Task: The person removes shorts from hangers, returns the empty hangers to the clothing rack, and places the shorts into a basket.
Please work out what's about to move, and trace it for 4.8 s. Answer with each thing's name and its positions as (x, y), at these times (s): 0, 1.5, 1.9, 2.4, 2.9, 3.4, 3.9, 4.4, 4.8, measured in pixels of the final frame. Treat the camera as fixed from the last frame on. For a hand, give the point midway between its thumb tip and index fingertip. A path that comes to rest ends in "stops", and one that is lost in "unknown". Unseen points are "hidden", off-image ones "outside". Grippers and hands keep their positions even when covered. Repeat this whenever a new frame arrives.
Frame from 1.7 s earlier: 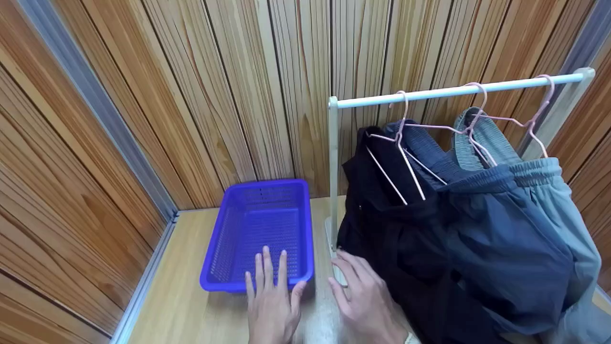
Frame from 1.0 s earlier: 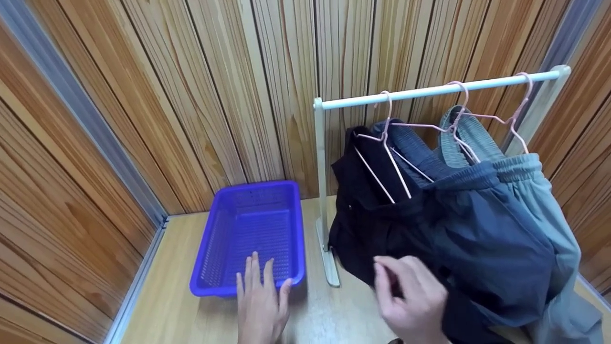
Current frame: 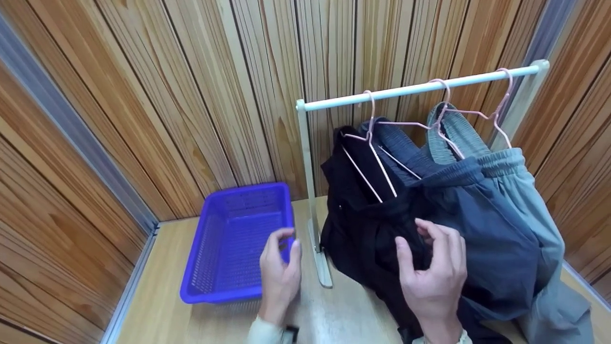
black shorts: (377, 232) (377, 232) (375, 232) (375, 231) (383, 228) (397, 230) (409, 233) (430, 264) (431, 276)
pink wire hanger: (372, 164) (372, 164) (372, 164) (370, 163) (380, 157) (390, 155) (402, 154) (414, 192) (402, 214)
left hand: (299, 237) (320, 161) (322, 158) (317, 160) (317, 161) (317, 160) (317, 160) (321, 161) (305, 182)
right hand: (413, 230) (403, 207) (405, 206) (407, 207) (420, 201) (449, 198) (467, 204) (506, 244) (501, 255)

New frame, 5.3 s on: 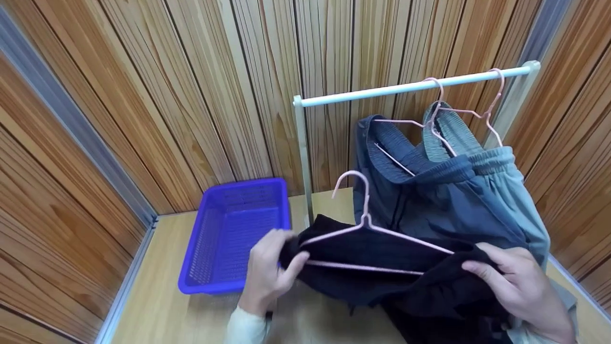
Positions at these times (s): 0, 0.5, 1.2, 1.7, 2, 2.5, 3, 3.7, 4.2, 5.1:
black shorts: (401, 282) (365, 290) (355, 283) (352, 286) (352, 287) (346, 285) (339, 283) (336, 286) (337, 292) (338, 294)
pink wire hanger: (366, 246) (343, 256) (336, 254) (330, 255) (330, 255) (317, 256) (309, 254) (301, 247) (311, 244) (316, 250)
left hand: (308, 244) (283, 270) (281, 267) (281, 260) (280, 262) (266, 261) (251, 264) (243, 259) (259, 258) (261, 261)
right hand: (468, 263) (423, 248) (410, 237) (412, 235) (420, 235) (433, 238) (438, 242) (430, 243) (409, 245) (399, 245)

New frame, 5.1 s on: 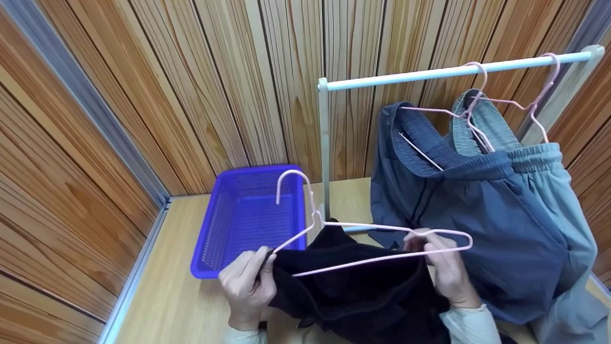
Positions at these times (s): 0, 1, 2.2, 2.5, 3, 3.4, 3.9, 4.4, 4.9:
black shorts: (355, 291) (359, 297) (365, 300) stops
pink wire hanger: (334, 244) (336, 261) (405, 259) (433, 236) (473, 203) (462, 179) (441, 172) (432, 165) (393, 136)
left hand: (277, 253) (283, 259) (280, 263) (301, 271) (323, 192) (332, 149) (337, 139) stops
right hand: (421, 243) (426, 270) (502, 271) (524, 266) (564, 262) (538, 244) (509, 234) (483, 221) (443, 186)

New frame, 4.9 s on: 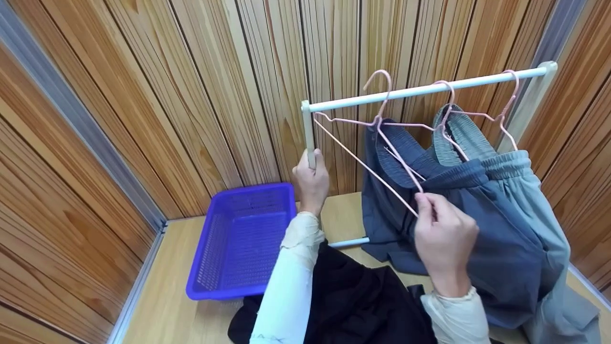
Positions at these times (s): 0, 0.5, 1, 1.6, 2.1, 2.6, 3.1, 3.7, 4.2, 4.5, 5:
pink wire hanger: (372, 151) (353, 160) (344, 166) (368, 161) (358, 166) (365, 164) (360, 165) (349, 171) stops
left hand: (322, 160) (324, 159) (323, 159) (324, 159) (324, 159) (324, 159) (326, 158) (289, 182) (209, 251) (197, 268) (201, 269)
right hand: (423, 196) (398, 202) (394, 208) (404, 207) (408, 209) (408, 210) (410, 208) (434, 211) (394, 262) (365, 263) (331, 282)

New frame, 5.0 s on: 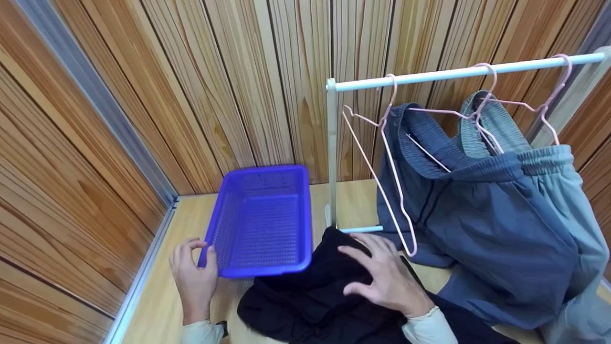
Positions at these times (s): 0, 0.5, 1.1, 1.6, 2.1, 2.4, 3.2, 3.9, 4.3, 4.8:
black shorts: (342, 291) (342, 291) (342, 291) (340, 298) (340, 303) (341, 306) (342, 311) (341, 313) (343, 311) (354, 301)
right hand: (344, 269) (340, 292) (344, 304) (345, 300) (352, 308) (355, 310) (363, 305) (370, 306) (376, 300) (378, 286)

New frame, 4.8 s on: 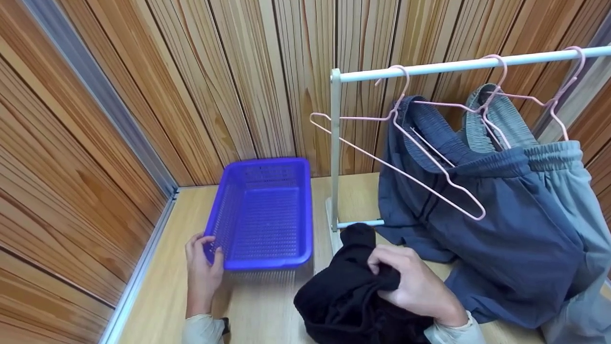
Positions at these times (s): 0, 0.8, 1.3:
black shorts: (355, 296) (339, 242) (281, 195)
right hand: (379, 281) (376, 217) (312, 166)

